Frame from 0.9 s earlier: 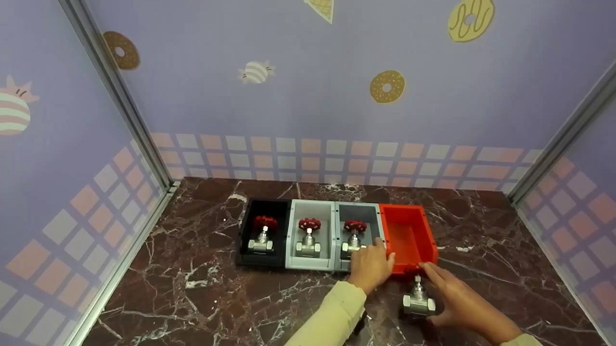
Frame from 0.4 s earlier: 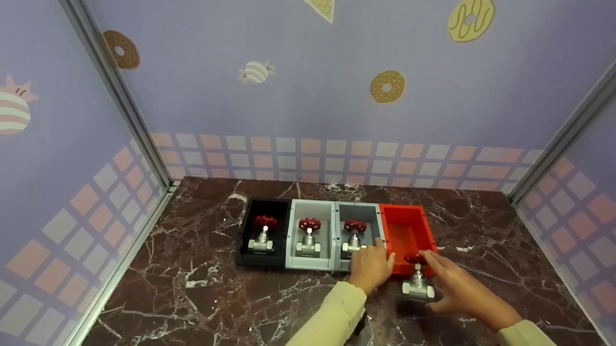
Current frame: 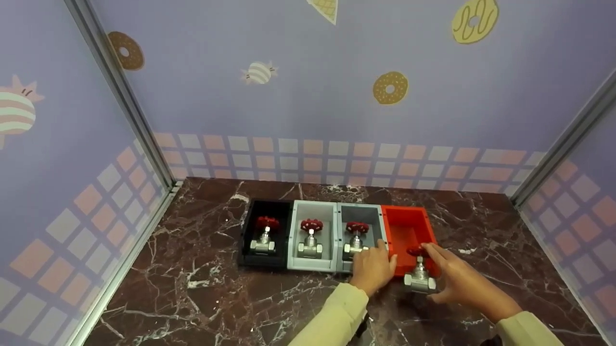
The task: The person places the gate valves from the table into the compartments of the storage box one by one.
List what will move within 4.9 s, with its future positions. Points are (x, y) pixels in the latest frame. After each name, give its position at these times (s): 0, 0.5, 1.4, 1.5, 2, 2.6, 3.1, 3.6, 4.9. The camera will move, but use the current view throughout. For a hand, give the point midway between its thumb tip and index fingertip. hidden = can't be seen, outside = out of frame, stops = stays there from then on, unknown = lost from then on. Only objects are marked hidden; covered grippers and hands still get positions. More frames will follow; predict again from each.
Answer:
silver gate valve with red handwheel: (420, 273) (416, 262) (413, 252) (413, 251) (412, 247) (408, 247) (405, 246) (402, 245) (401, 249)
right hand: (422, 266) (419, 256) (415, 245) (414, 244) (414, 241) (408, 239) (404, 238) stops

